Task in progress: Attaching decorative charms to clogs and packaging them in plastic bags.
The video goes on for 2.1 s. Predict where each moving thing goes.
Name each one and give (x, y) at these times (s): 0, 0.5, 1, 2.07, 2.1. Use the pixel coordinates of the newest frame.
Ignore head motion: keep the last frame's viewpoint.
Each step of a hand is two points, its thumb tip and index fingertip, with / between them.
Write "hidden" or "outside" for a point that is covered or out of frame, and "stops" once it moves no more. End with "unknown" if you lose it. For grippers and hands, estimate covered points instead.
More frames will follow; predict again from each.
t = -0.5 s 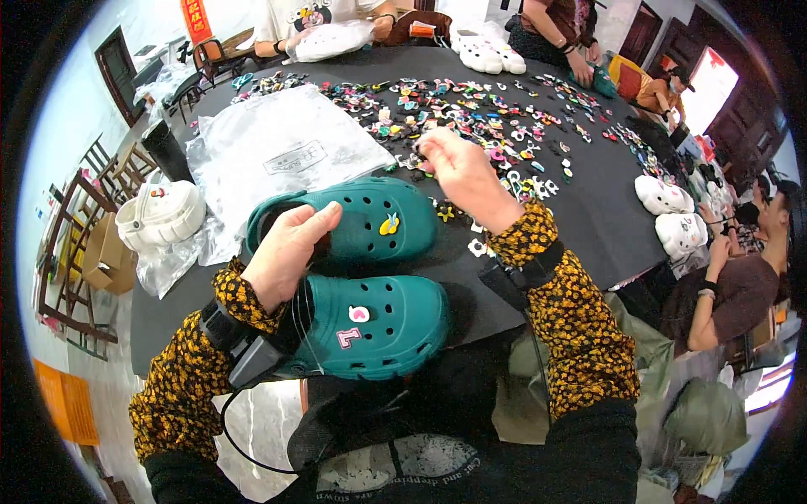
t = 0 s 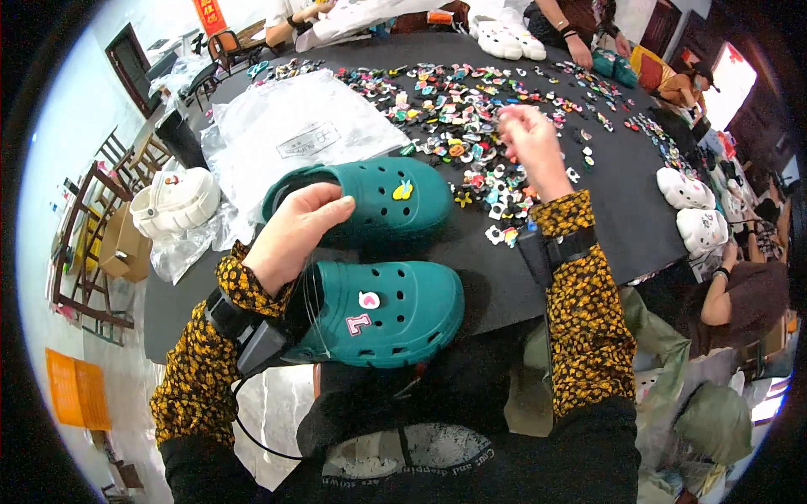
small pink charm: (503, 126) (518, 140) (514, 138) (522, 139) (522, 139)
left hand: (351, 198)/(358, 203) (348, 199)/(356, 209) (331, 206)/(340, 212) (334, 200)/(344, 209) (333, 199)/(344, 210)
right hand: (503, 118)/(499, 114) (530, 133)/(522, 131) (523, 140)/(517, 142) (506, 199)/(512, 198) (507, 192)/(507, 195)

